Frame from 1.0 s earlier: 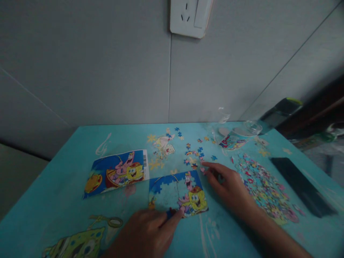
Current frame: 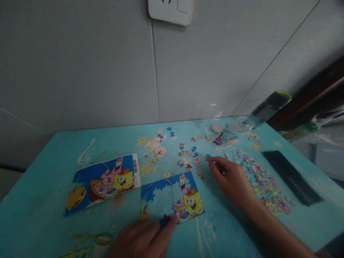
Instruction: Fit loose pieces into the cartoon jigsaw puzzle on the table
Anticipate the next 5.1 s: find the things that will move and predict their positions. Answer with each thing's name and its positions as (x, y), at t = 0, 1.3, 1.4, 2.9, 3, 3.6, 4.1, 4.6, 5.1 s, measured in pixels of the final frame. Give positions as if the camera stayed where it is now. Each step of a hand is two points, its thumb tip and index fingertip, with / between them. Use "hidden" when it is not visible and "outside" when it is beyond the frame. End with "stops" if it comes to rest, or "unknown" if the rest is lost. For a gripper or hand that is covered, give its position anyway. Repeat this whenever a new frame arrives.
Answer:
reddish multicolored jigsaw piece: (193, 140) (193, 141) (193, 141) (187, 187) (186, 186) (184, 185) (189, 178) (180, 185) (181, 193)
right hand: (211, 164)/(206, 161) (188, 140)/(189, 134) (188, 140)/(189, 133) (185, 190)/(184, 191) (186, 190)/(184, 191) (186, 190)/(184, 192) (189, 182)/(189, 187) (184, 191)/(179, 194) (182, 202)/(180, 197)

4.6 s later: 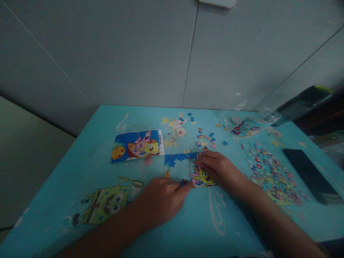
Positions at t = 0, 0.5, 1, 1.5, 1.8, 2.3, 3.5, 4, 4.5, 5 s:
reddish multicolored jigsaw piece: (196, 162) (196, 169) (198, 166) (201, 162) (196, 166) (200, 162) (202, 158) (196, 166) (198, 168) (198, 169)
right hand: (201, 165)/(196, 167) (199, 173)/(197, 170) (202, 168)/(197, 167) (205, 164)/(200, 165) (201, 169)/(198, 169) (203, 165)/(198, 164) (207, 161)/(200, 158) (201, 169)/(195, 168) (201, 170)/(202, 171) (203, 169)/(202, 171)

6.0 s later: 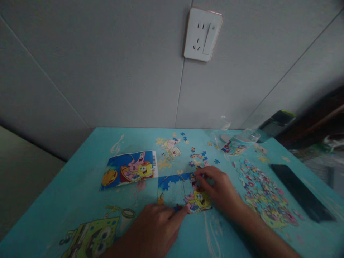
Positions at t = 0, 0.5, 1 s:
reddish multicolored jigsaw piece: (195, 175) (217, 162) (214, 168)
right hand: (199, 177)/(195, 177) (221, 164)/(217, 164) (217, 168)/(214, 168)

